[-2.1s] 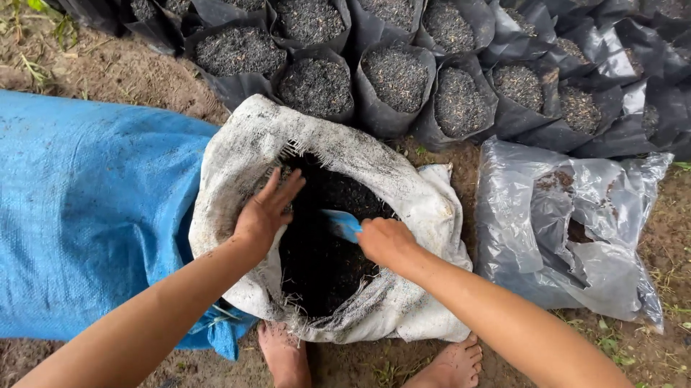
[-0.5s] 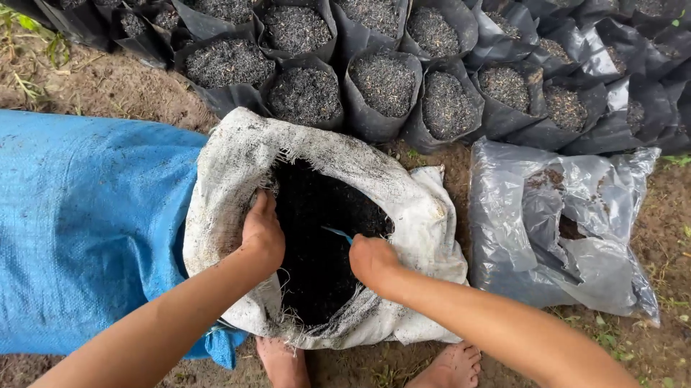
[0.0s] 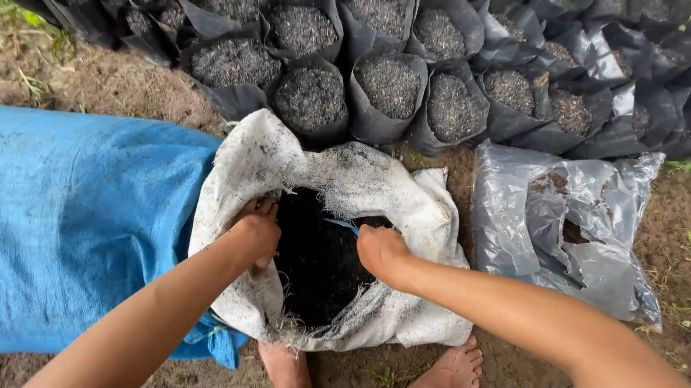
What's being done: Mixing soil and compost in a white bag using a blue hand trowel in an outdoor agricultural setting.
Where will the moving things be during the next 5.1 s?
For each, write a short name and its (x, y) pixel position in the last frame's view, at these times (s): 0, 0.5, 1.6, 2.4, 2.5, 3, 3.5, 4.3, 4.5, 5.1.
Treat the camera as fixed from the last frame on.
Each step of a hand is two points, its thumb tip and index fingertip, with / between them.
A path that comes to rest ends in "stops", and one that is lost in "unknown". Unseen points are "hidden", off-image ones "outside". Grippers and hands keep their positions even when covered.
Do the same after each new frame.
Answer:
blue hand trowel: (344, 224) (353, 238) (432, 250) (435, 224) (421, 247) (431, 266) (427, 275) (412, 246) (397, 250) (429, 244)
white woven sack of soil: (327, 237) (333, 234) (351, 239) (353, 234) (355, 232) (349, 233) (349, 233) (350, 236) (350, 239) (360, 247)
left hand: (261, 255)/(271, 232) (300, 189)/(321, 129) (450, 336)/(456, 310) (479, 340)/(472, 297) (486, 338)/(480, 298) (505, 367)/(482, 325) (503, 365)/(493, 326) (498, 348)/(492, 325) (493, 338)/(489, 322) (405, 266)/(402, 272)
right hand: (364, 239)/(372, 237) (377, 262)/(385, 265) (451, 274)/(446, 283) (456, 243)/(455, 245) (450, 253)/(449, 255) (454, 277)/(455, 285) (453, 280)/(450, 271) (411, 294)/(421, 298) (423, 282)/(428, 283) (458, 265)/(463, 269)

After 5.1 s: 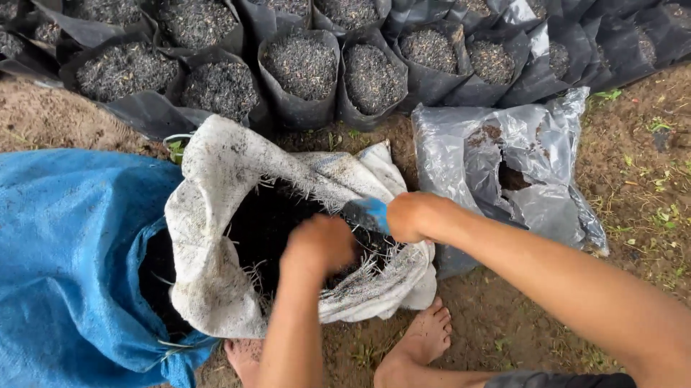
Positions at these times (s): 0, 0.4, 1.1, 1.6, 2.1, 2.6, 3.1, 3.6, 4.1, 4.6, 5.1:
blue hand trowel: (369, 214) (386, 179) (329, 187) (314, 157) (323, 225) (306, 169) (313, 158) (344, 179) (311, 201) (314, 223) (324, 239)
white woven sack of soil: (299, 232) (295, 222) (290, 218) stops
left hand: (345, 242)/(346, 248) (303, 167)/(316, 138) (291, 110)/(298, 114) (287, 104)/(295, 108) (286, 103)/(293, 107) (280, 107)/(289, 109) (288, 104)/(296, 108) (298, 101)/(304, 107) (289, 93)/(292, 102) (298, 103)/(302, 108) (287, 101)/(292, 107)
right hand: (399, 230)/(406, 232) (401, 193)/(403, 202) (348, 212)/(353, 214) (331, 171)/(335, 173) (350, 234)/(354, 239) (328, 180)/(334, 184) (332, 171)/(336, 171) (360, 195)/(364, 198) (329, 220)/(332, 222) (336, 227)/(344, 235) (355, 248)/(363, 257)

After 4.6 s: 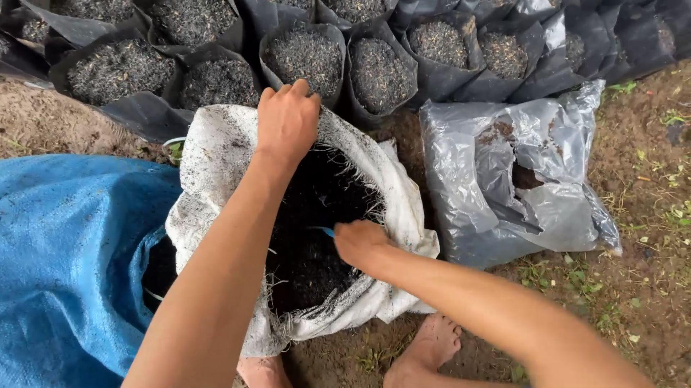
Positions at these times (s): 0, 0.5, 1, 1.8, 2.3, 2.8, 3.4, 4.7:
blue hand trowel: (325, 231) (336, 247) (312, 210) (353, 250) (394, 220) (381, 230) (369, 258) (335, 233)
left hand: (307, 107)/(311, 112) (296, 105)/(301, 111) (297, 104)/(303, 109) (314, 118)/(319, 121) (344, 169)/(349, 176) (434, 332)/(421, 285) (440, 323)/(430, 292) (449, 309)/(427, 277)
right hand: (348, 234)/(356, 242) (368, 257)/(376, 266) (336, 219)/(338, 222) (378, 267)/(383, 268) (411, 247)/(417, 252) (424, 250)/(426, 260) (416, 241)/(414, 245) (366, 210)/(361, 208)

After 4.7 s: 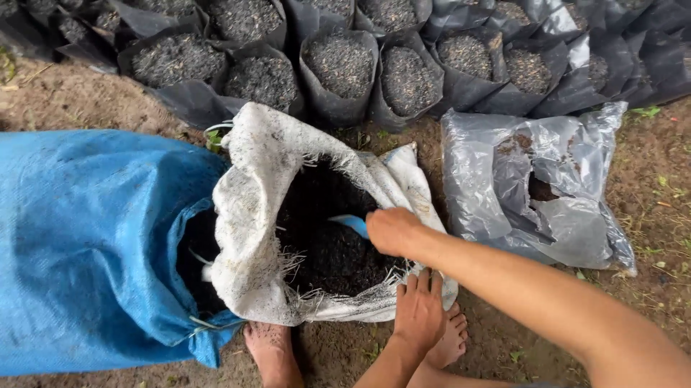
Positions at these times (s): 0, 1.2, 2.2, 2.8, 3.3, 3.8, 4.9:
blue hand trowel: (351, 224) (326, 243) (337, 238) (377, 216) (220, 235) (209, 198) (187, 225)
white woven sack of soil: (324, 224) (323, 224) (317, 235) (333, 236) (332, 223) stops
left hand: (455, 305)/(435, 273) (448, 318)/(433, 298) (216, 330)/(246, 301) (300, 322)/(305, 272) (189, 289)/(167, 267) (84, 292)/(86, 262) (129, 270)/(105, 231)
right hand: (382, 204)/(377, 203) (350, 243)/(355, 248) (366, 245)/(377, 255) (397, 228)/(416, 214) (249, 251)/(270, 245) (226, 205)/(233, 191) (197, 233)/(220, 240)

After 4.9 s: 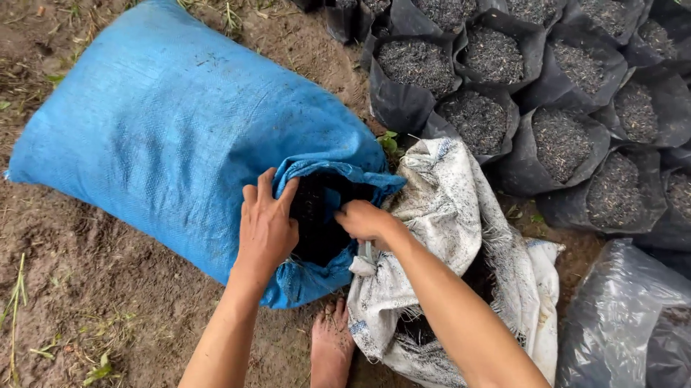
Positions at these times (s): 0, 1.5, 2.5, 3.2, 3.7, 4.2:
blue hand trowel: (329, 203) (338, 214) (335, 219) (396, 242) (563, 292) (503, 304)
white woven sack of soil: (451, 269) (451, 269) (451, 269) (451, 269) (459, 292) (450, 290)
left hand: (286, 222)/(292, 180) (285, 224)/(292, 186) (293, 217)/(298, 187) (301, 235)/(312, 224) (419, 284)/(437, 261) (356, 249)/(377, 239)
right hand: (335, 215)/(346, 231) (351, 222)/(359, 226) (354, 227)/(360, 242) (439, 261)/(462, 279) (626, 333)/(657, 365) (567, 341)/(562, 357)

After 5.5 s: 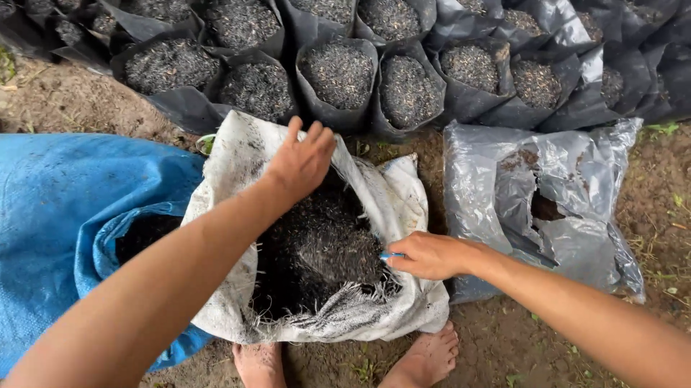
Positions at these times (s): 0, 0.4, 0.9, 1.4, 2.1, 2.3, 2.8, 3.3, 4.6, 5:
blue hand trowel: (345, 253) (364, 240) (312, 222) (281, 199) (384, 249) (372, 277) (376, 281) (381, 280) (394, 300) (488, 245)
white woven sack of soil: (324, 232) (326, 236) (294, 234) (289, 235) (289, 235) (283, 233) (294, 226) (296, 227) (307, 236) (310, 252)
left hand: (324, 163)/(329, 146) (306, 188)/(309, 171) (224, 221)/(199, 208) (197, 215)/(206, 186) (327, 245)/(332, 237) (345, 207)/(349, 202) (395, 220)/(419, 219) (410, 225)/(439, 225) outside/(414, 345) (361, 349)/(337, 334)
right hand: (393, 262)/(408, 270) (407, 250)/(406, 260) (353, 226)/(368, 239) (318, 208)/(328, 222) (427, 258)/(446, 269) (414, 292)/(432, 300) (377, 300)/(382, 315) (380, 292)/(380, 306) (437, 314)/(439, 331) (542, 275)/(562, 295)

